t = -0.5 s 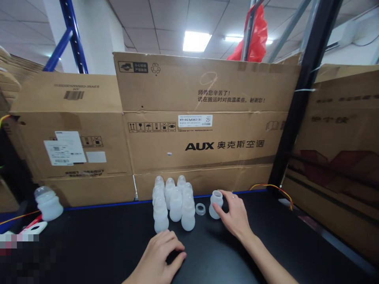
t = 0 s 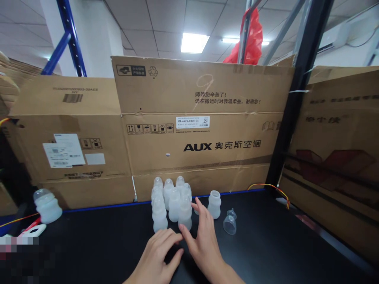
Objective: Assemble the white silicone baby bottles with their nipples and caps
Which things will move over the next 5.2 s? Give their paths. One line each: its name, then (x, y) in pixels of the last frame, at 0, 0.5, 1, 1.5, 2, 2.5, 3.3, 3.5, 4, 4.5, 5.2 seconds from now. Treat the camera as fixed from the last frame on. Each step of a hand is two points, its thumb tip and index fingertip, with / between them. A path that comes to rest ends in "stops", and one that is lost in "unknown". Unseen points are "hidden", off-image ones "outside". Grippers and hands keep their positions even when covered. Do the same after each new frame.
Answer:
white baby bottle: (185, 213) (170, 233) (172, 245) (179, 262) (179, 265) (164, 257) (178, 262) (177, 264) (175, 259) (166, 242) (180, 255)
clear plastic cap: (185, 197) (169, 218) (180, 235) (192, 254) (195, 257) (219, 216) (215, 222) stops
clear silicone nipple: hidden hidden hidden hidden hidden (174, 243) (190, 251) (187, 256) (188, 249) (203, 217) (203, 228)
translucent screw ring: hidden hidden hidden hidden hidden (170, 250) (184, 256) (182, 260) (181, 254) (169, 235) (185, 250)
left hand: (179, 248)/(184, 245) (168, 233)/(161, 215) (177, 251)/(177, 227) (187, 264)/(186, 261) (191, 279)/(180, 275) (172, 259)/(175, 258) (182, 271)/(183, 256) (182, 267)/(181, 263) (181, 262)/(187, 266) (177, 242)/(173, 243) (186, 265)/(183, 241)
right hand: (185, 224)/(195, 201) (185, 243)/(181, 218) (180, 259)/(181, 246) (182, 251)/(198, 261) (185, 256)/(200, 265) (221, 207)/(219, 225) (194, 235)/(202, 252) (185, 262)/(185, 268) (186, 242)/(196, 267) (201, 217)/(212, 234) (184, 263)/(180, 242)

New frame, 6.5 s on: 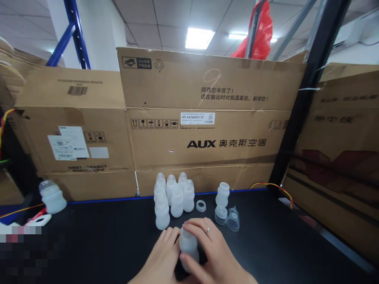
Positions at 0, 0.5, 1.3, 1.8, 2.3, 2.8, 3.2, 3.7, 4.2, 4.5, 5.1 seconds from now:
white baby bottle: (189, 248) (197, 222) (204, 206) (211, 202) (209, 211) (200, 219) (207, 209) stops
white baby bottle: (162, 213) (162, 213) (162, 211) (163, 213) (163, 212) (165, 214) (164, 218) (158, 220) (162, 219) (161, 221) (159, 230)
white baby bottle: (177, 201) (177, 201) (177, 201) (177, 201) (177, 201) (177, 201) (177, 201) (176, 199) (184, 225) (185, 225) (195, 224)
clear plastic cap: (162, 199) (162, 199) (162, 198) (163, 200) (164, 200) (165, 201) (166, 205) (164, 213) (169, 210) (167, 213) (170, 225)
clear plastic cap: (177, 189) (177, 189) (177, 189) (177, 189) (177, 189) (177, 189) (177, 189) (171, 193) (177, 218) (179, 217) (186, 221)
left hand: (193, 276)/(190, 237) (167, 216)/(154, 197) (165, 216)/(158, 207) (166, 217)/(160, 206) (167, 217)/(160, 207) (167, 218)/(162, 210) (167, 218)/(163, 212) (162, 224)/(164, 211) (167, 219)/(166, 208) (167, 219)/(165, 208) (169, 232)/(171, 219)
right hand: (187, 259)/(186, 228) (196, 220)/(195, 209) (209, 204)/(208, 191) (217, 203)/(214, 190) (208, 212)/(200, 199) (204, 217)/(199, 199) (205, 210)/(201, 198) (173, 203)/(174, 191) (182, 231)/(178, 210) (180, 230)/(179, 209) (188, 223)/(192, 210)

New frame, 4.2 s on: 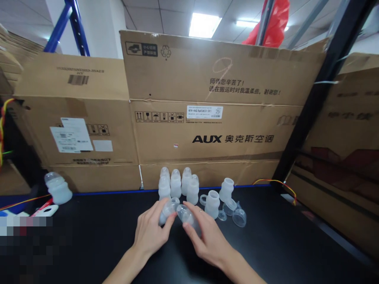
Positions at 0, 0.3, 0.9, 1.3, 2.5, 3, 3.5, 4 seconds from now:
white baby bottle: (167, 212) (165, 214) (163, 222) (165, 225) (166, 231) (165, 228) (164, 229) (167, 232)
white baby bottle: (188, 219) (189, 218) (198, 218) (201, 223) (202, 223) (198, 224) (204, 234) hidden
clear plastic cap: (174, 204) (172, 206) (174, 218) (177, 222) (181, 231) (180, 230) (181, 229) (186, 236)
clear plastic cap: (182, 211) (183, 211) (190, 215) (194, 220) (195, 219) (191, 216) (191, 211) (191, 211)
left hand: (172, 212)/(170, 202) (171, 212)/(170, 202) (173, 225)/(175, 212) (179, 227)/(178, 213) (186, 239)/(182, 221) (178, 231)/(181, 217) (178, 232)/(181, 217) (179, 240)/(187, 222)
right hand: (187, 224)/(183, 204) (185, 223)/(183, 203) (192, 217)/(196, 204) (196, 216)/(202, 228) (193, 217)/(202, 225) (188, 220)/(189, 219) (196, 233)/(191, 212) (178, 252)/(188, 243)

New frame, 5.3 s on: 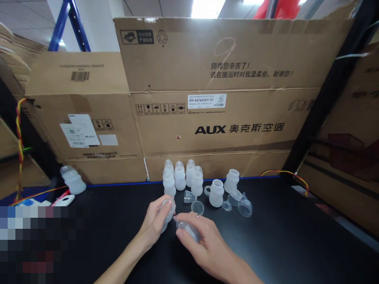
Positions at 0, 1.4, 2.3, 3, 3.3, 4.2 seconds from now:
white baby bottle: (166, 213) (169, 217) (169, 213) (167, 223) (164, 221) (158, 216)
white baby bottle: (191, 232) (206, 218) (213, 230) (206, 226) (204, 224) (205, 220)
clear silicone nipple: hidden (187, 211) (181, 209) (182, 227) (179, 224) (184, 208)
clear silicone nipple: (179, 223) hidden (201, 212) (194, 222) (192, 218) (192, 222)
translucent screw ring: hidden (175, 216) (174, 211) (180, 229) (177, 225) (172, 219)
translucent screw ring: (184, 228) hidden (204, 216) hidden hidden hidden
left hand: (172, 200)/(173, 214) (186, 211)/(180, 222) (173, 213)/(179, 213) (187, 228)/(186, 228) (188, 233)/(182, 224) (180, 222)/(175, 220)
right hand: (180, 232)/(174, 222) (193, 207)/(202, 225) (207, 217)/(195, 216) (194, 222)/(202, 229) (192, 219)/(201, 222) (191, 219)/(191, 206)

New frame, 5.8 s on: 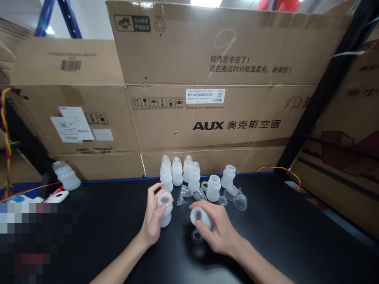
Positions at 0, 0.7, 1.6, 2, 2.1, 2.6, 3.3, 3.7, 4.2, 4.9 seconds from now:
white baby bottle: (165, 210) (161, 203) (166, 205) (167, 205) (167, 205) (177, 207) stops
white baby bottle: (201, 219) (201, 217) (204, 206) (205, 205) (210, 203) (221, 206) (223, 195) stops
white baby bottle: (166, 179) (166, 179) (166, 179) (166, 179) (166, 179) (166, 179) (165, 178) (156, 181) (160, 193) (165, 201)
white baby bottle: (194, 177) (194, 177) (194, 177) (194, 177) (194, 177) (194, 177) (194, 177) (199, 163) (222, 212) (203, 214)
translucent screw ring: (165, 200) (163, 202) (179, 206) (204, 208) (204, 208) (204, 208) (204, 208) (204, 208) (204, 208) hidden
translucent screw ring: (198, 216) (195, 215) (200, 200) (200, 199) (194, 216) stops
clear plastic cap: (166, 170) (166, 170) (166, 170) (166, 170) (166, 170) (166, 170) (164, 169) (154, 172) (165, 185) (172, 194)
clear plastic cap: (195, 167) (195, 167) (195, 167) (195, 167) (195, 167) (195, 167) (195, 167) (201, 154) (221, 185) (194, 206)
left hand: (163, 201)/(162, 185) (174, 202)/(164, 186) (176, 210)/(174, 189) (171, 209)/(176, 198) (172, 206)/(174, 197) (181, 212)/(181, 198) (169, 176)/(161, 170) (162, 178)/(154, 173) (165, 195)/(165, 186) (171, 200)/(172, 189)
right hand: (195, 221)/(191, 210) (197, 216)/(196, 213) (205, 199)/(199, 192) (207, 196)/(200, 192) (209, 194)/(204, 185) (218, 190)/(214, 186) (203, 172)/(204, 168) (196, 160)/(200, 158) (231, 188)/(210, 187) (192, 211)/(191, 200)

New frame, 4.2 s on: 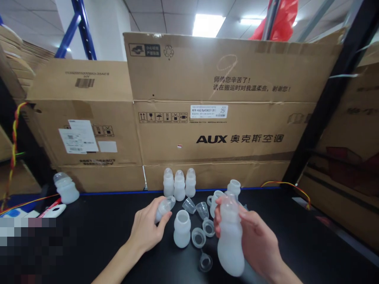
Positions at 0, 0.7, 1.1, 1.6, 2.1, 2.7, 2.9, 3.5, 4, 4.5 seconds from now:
white baby bottle: (162, 210) (167, 218) (164, 217) (164, 218) (162, 216) (160, 216) (159, 215) (157, 215) stops
white baby bottle: (230, 237) (209, 236) (209, 231) (211, 230) (211, 228) (215, 225) (214, 228) (213, 230) (217, 240) (214, 231)
clear plastic cap: (169, 203) (176, 213) (173, 213) (175, 215) (175, 209) (177, 211) (175, 218) stops
clear plastic cap: (229, 205) (199, 227) (199, 222) (200, 223) (197, 221) (194, 222) stops
clear silicone nipple: hidden hidden hidden hidden hidden (167, 212) (165, 210) (166, 210) (162, 205) (164, 206)
left hand: (167, 212)/(168, 202) (173, 218)/(174, 205) (171, 219)/(170, 207) (173, 222)/(169, 201) (171, 216)/(163, 215) (172, 214)/(161, 215) (164, 210)/(161, 214) (170, 211)/(159, 216) (162, 205)/(162, 211) (165, 208)/(167, 211)
right hand: (240, 209)/(217, 207) (197, 233)/(195, 219) (200, 228)/(197, 218) (205, 223)/(207, 218) (209, 224)/(203, 225) (207, 219)/(210, 218) (204, 223)/(204, 221) (202, 225)/(200, 224) (207, 218)/(211, 241) (204, 224)/(201, 228)

